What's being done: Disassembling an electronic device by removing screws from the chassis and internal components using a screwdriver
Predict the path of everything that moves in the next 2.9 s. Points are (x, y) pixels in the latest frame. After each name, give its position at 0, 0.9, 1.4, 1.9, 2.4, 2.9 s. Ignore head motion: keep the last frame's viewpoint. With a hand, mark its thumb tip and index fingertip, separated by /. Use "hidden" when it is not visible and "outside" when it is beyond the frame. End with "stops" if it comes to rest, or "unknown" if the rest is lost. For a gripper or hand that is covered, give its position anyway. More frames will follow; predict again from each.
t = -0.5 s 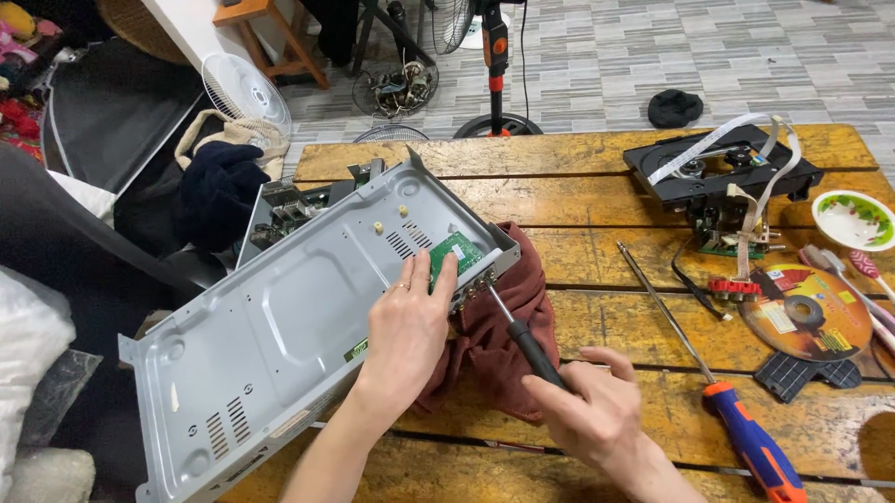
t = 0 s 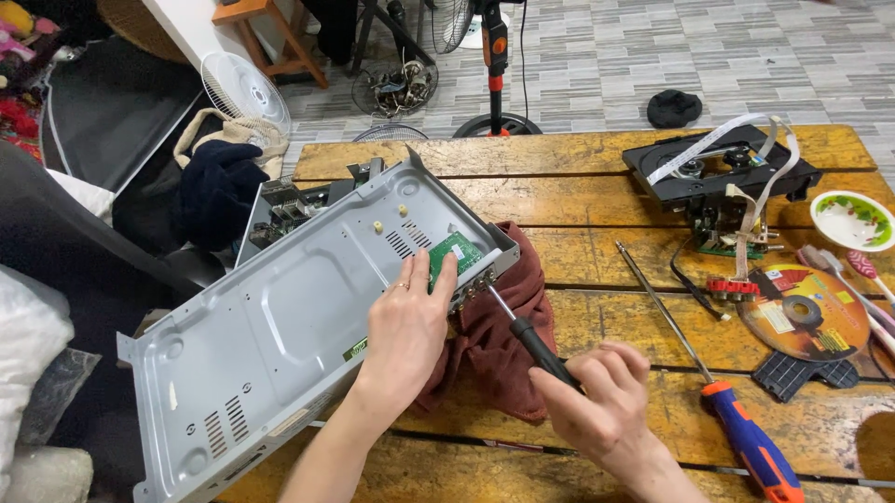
right hand: (551, 371)/(538, 379) (536, 377)/(531, 372) (548, 364)/(542, 366) (545, 365)/(552, 345) (543, 370)/(520, 358) (564, 360)/(535, 359)

